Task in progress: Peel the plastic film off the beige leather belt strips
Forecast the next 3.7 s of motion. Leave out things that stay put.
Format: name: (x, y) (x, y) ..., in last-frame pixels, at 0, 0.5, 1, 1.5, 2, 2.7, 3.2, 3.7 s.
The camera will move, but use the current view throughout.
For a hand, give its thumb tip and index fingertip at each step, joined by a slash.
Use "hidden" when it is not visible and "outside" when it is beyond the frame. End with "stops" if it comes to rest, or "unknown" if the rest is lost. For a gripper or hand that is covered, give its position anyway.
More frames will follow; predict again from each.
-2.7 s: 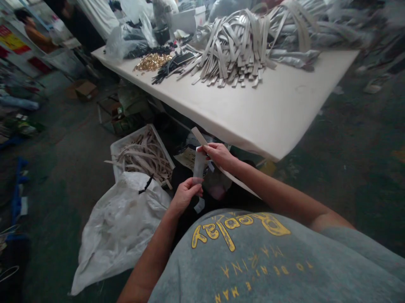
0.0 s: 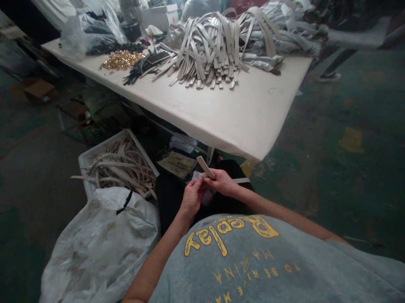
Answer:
beige leather strip: (218, 177) (217, 187) (212, 183) (209, 177) (215, 175) (210, 175) (229, 192) (216, 181)
clear plastic film sleeve: (199, 178) (190, 175) (197, 176) (191, 173) (194, 174) (201, 175) (198, 174) (206, 177)
left hand: (202, 176)/(203, 176) (192, 173)/(192, 176) (200, 176)/(200, 179) (199, 177)/(199, 177) (200, 176)/(198, 177) (207, 176)/(205, 178) (201, 176)/(199, 178) (211, 182)/(209, 179)
right hand: (202, 180)/(205, 182) (213, 187)/(219, 197) (212, 186)/(213, 184) (216, 177)/(209, 164) (225, 174)/(217, 164) (217, 175)/(209, 167) (261, 213)/(247, 207) (218, 181)/(211, 185)

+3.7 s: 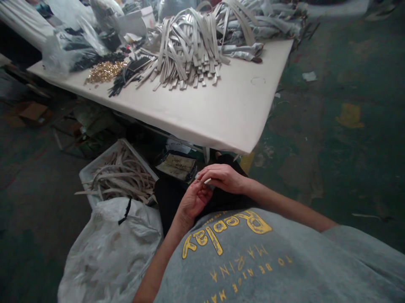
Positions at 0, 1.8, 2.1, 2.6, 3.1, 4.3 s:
beige leather strip: (206, 181) (192, 176) (171, 174) hidden hidden hidden
clear plastic film sleeve: (198, 178) (199, 196) (179, 188) hidden hidden hidden
left hand: (203, 182)/(202, 179) (202, 184)/(201, 177) (174, 180)/(177, 177) (61, 202)/(60, 200) (114, 245)/(105, 243) (118, 135)/(120, 133)
right hand: (206, 182)/(201, 185) (183, 174)/(176, 177) (182, 176)/(173, 173) (202, 181)/(196, 179) (202, 189)/(197, 187) (162, 201)/(160, 201)

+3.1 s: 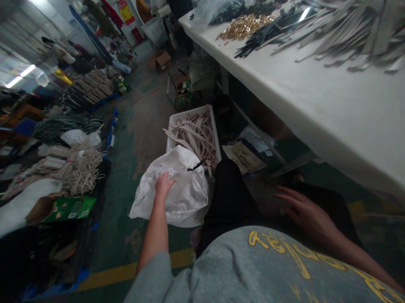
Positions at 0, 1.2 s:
left hand: (175, 181)/(170, 174) (247, 100)/(252, 99)
right hand: (283, 206)/(274, 198) (264, 192)/(250, 187)

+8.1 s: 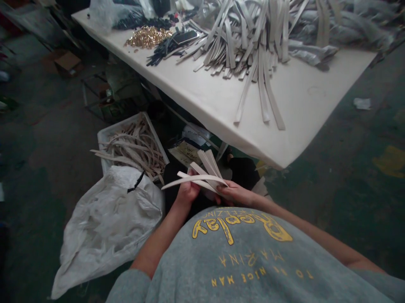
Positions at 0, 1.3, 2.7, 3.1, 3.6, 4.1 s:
bunch of beige leather strips: (210, 177) (223, 176) (231, 172) (234, 172) (243, 177) (234, 173)
left hand: (194, 172)/(195, 169) (202, 175)/(203, 177) (223, 179)/(218, 179) (224, 177)/(218, 178) (228, 177)/(220, 179) (232, 180)/(225, 180)
right hand: (217, 190)/(214, 195) (225, 192)/(226, 191) (237, 188)/(236, 189) (240, 190)/(240, 191) (249, 194)/(252, 198) (240, 188)/(243, 193)

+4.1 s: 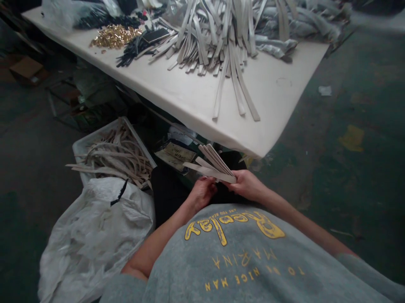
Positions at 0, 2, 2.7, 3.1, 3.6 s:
clear plastic film sleeve: hidden hidden (189, 193) (206, 186) (210, 189)
bunch of beige leather strips: (217, 168) (222, 176) (238, 156) (225, 142) (233, 142)
beige leather strip: hidden hidden (169, 174) (202, 164) (211, 166)
left hand: (216, 176)/(210, 177) (217, 189)/(219, 180) (157, 155)/(158, 152) (201, 179)/(202, 180) (207, 182)/(208, 185)
right hand: (224, 182)/(228, 187) (224, 187)/(228, 188) (229, 173)/(226, 175) (216, 150)/(215, 153) (224, 149)/(214, 152)

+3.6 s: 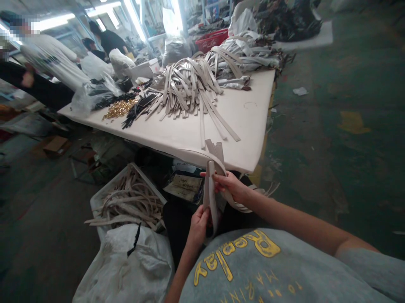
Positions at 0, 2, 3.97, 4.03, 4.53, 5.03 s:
clear plastic film sleeve: (213, 215) (95, 201) hidden hidden hidden hidden
bunch of beige leather strips: (219, 167) (221, 175) (215, 199) (217, 203) hidden hidden
beige leather strip: (209, 192) (103, 200) hidden hidden hidden hidden
left hand: (211, 208)/(214, 212) (97, 201)/(81, 203) (196, 226)/(204, 231) (183, 244)/(196, 248) (127, 278)/(134, 280) outside
right hand: (212, 175)/(207, 179) (213, 190)/(216, 189) (209, 215)/(214, 213) (211, 218)/(215, 215) unknown

